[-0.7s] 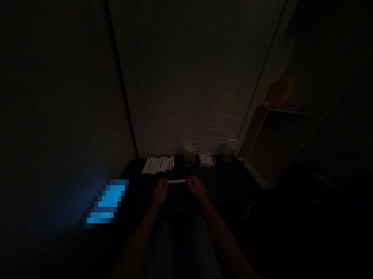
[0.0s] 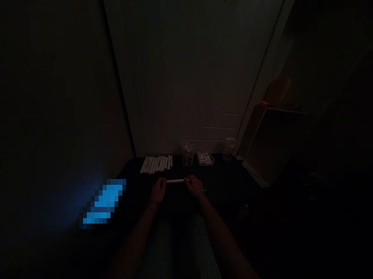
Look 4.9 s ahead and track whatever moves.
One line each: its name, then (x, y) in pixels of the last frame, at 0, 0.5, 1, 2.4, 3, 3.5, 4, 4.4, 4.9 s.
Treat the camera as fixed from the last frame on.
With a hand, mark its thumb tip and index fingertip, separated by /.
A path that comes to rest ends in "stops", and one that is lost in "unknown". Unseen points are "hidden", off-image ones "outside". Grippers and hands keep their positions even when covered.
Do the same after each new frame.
right hand: (186, 179)/(187, 180) (186, 179)/(187, 180) (187, 177)/(187, 179) (190, 176)/(189, 177) stops

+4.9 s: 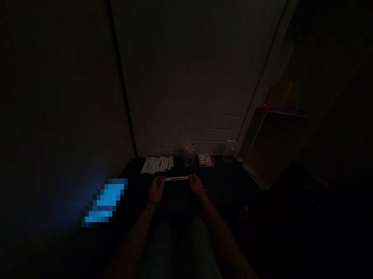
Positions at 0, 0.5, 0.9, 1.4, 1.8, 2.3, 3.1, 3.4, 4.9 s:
left hand: (165, 179)/(165, 178) (166, 179)/(167, 183) (166, 180)/(167, 182) (167, 181)/(168, 180) (167, 181)/(168, 180) (167, 180)/(168, 180) (167, 180)/(169, 181) (166, 179)/(168, 182) (167, 180)/(167, 185)
right hand: (191, 176)/(190, 179) (191, 176)/(189, 181) (190, 177)/(190, 181) (191, 177)/(191, 180) (190, 178)/(191, 179) (190, 178)/(191, 181) (191, 177)/(190, 182) (186, 180)/(188, 180) (184, 182)/(184, 183)

